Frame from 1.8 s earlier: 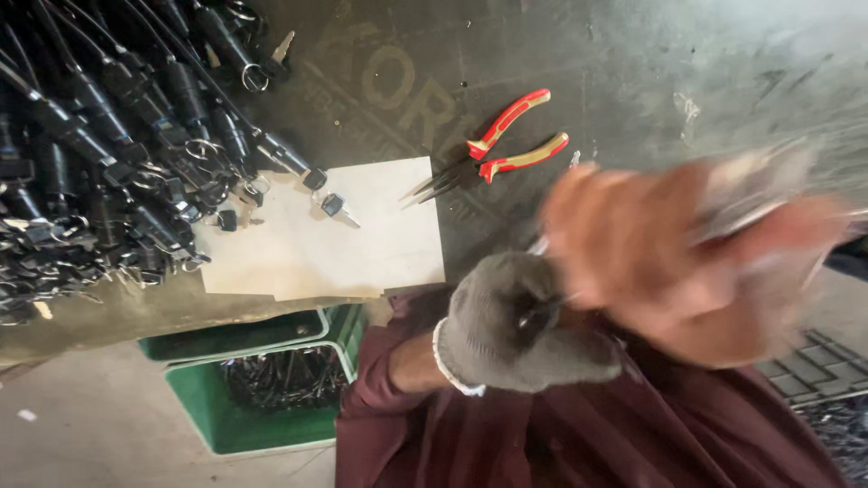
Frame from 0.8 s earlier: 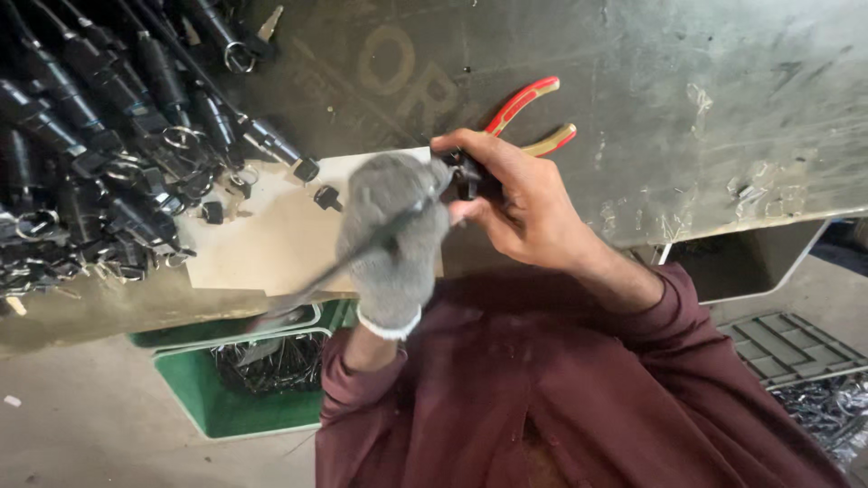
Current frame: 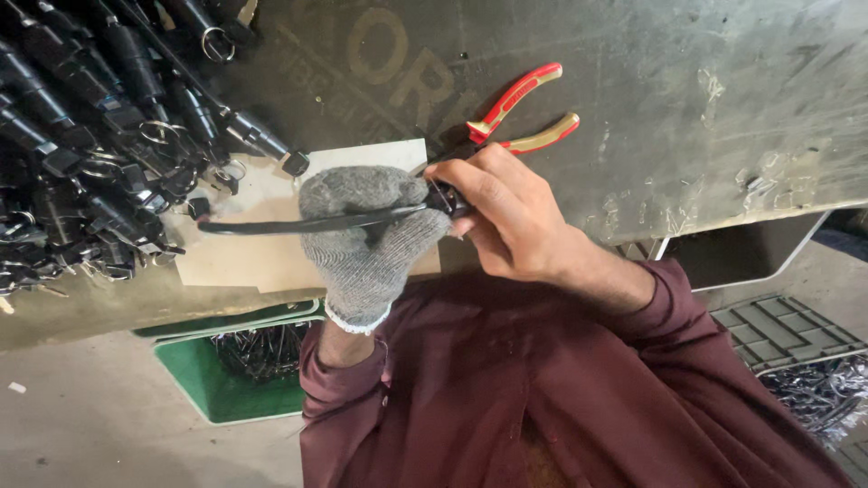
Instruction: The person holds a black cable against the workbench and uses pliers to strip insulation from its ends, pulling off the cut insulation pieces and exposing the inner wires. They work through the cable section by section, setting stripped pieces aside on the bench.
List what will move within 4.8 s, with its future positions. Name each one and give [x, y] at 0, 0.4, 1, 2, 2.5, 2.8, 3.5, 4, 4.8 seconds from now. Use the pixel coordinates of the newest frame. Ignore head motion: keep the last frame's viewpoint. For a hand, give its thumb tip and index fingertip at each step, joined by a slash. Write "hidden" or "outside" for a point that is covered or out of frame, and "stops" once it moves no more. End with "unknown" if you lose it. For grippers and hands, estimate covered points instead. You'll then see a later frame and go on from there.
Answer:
red and yellow needle-nose pliers: [495, 134] [495, 134] [495, 134] [495, 134] [495, 134] [494, 139] [495, 210] [478, 205] [493, 210]
black cable with key switch: [404, 210] [394, 182] [398, 201] [446, 275] [410, 147] [370, 161] [464, 203] [436, 203] [456, 201]
left hand: [445, 217]/[406, 195] [436, 196]/[413, 180] [436, 212]/[409, 172] [459, 264]/[465, 226] [427, 205]/[426, 163] [384, 202]/[399, 185] [403, 212]/[418, 163] [458, 247]/[392, 184] [454, 239]/[402, 179]
right hand: [453, 213]/[438, 166] [450, 205]/[443, 156] [446, 213]/[437, 169] [462, 278]/[475, 280] [459, 193]/[459, 144] [481, 198]/[490, 107] [443, 207]/[482, 177] [468, 222]/[471, 178] [469, 215]/[492, 191]

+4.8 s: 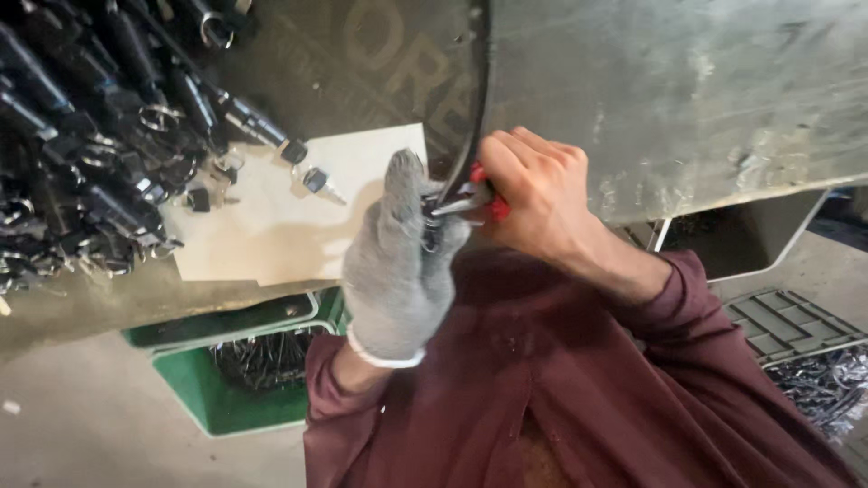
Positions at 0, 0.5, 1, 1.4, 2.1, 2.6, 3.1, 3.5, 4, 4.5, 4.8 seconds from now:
red and yellow needle-nose pliers: [491, 192] [480, 152] [493, 71] stops
black cable with key switch: [454, 183] [362, 226] hidden hidden hidden hidden hidden hidden hidden hidden hidden
black cable with key switch: hidden hidden hidden [499, 85] [429, 153] [632, 189] [595, 111] [360, 55] [370, 83] [387, 70] [386, 97]
left hand: [454, 223]/[401, 161] [379, 237]/[355, 185] [362, 100]/[251, 11] [467, 203]/[464, 170] [343, 153]/[383, 124] [622, 269]/[602, 185] [521, 194]/[526, 217] [395, 53]/[402, 27] [416, 108]/[376, 73] [444, 114]/[406, 49] [451, 136]/[445, 93]
right hand: [468, 202]/[489, 175] [468, 170]/[472, 124] outside [558, 62]/[531, 18] [434, 189]/[425, 169] outside/[821, 154] outside [431, 104]/outside [471, 109]/[462, 45] [461, 105]/[441, 80] [456, 122]/[446, 132]

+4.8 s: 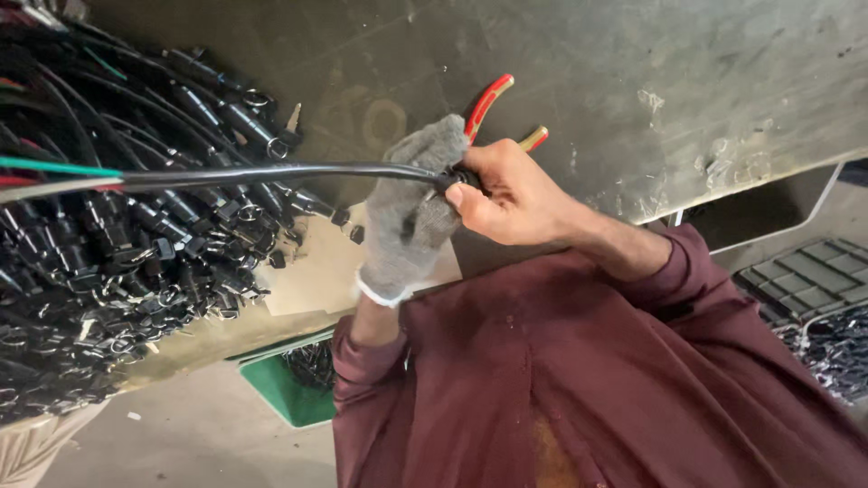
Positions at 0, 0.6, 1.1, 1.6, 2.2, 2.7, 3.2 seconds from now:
red and yellow needle-nose pliers: [487, 131] [487, 131] [478, 147] [488, 156] [470, 175] stops
black cable with key switch: [400, 172] [407, 148] [375, 140] [314, 168] [433, 188] [444, 181] [424, 191]
left hand: [453, 195]/[445, 158] [443, 185]/[450, 173] [393, 170]/[403, 149] [326, 221]/[362, 177] [388, 220]/[408, 144] [413, 216]/[413, 153] [457, 217]/[387, 166]
right hand: [456, 182]/[450, 188] [463, 188]/[444, 178] [474, 186]/[472, 116] [485, 190]/[489, 143] [462, 178]/[450, 146] [439, 169]/[469, 150] [456, 182]/[467, 161]

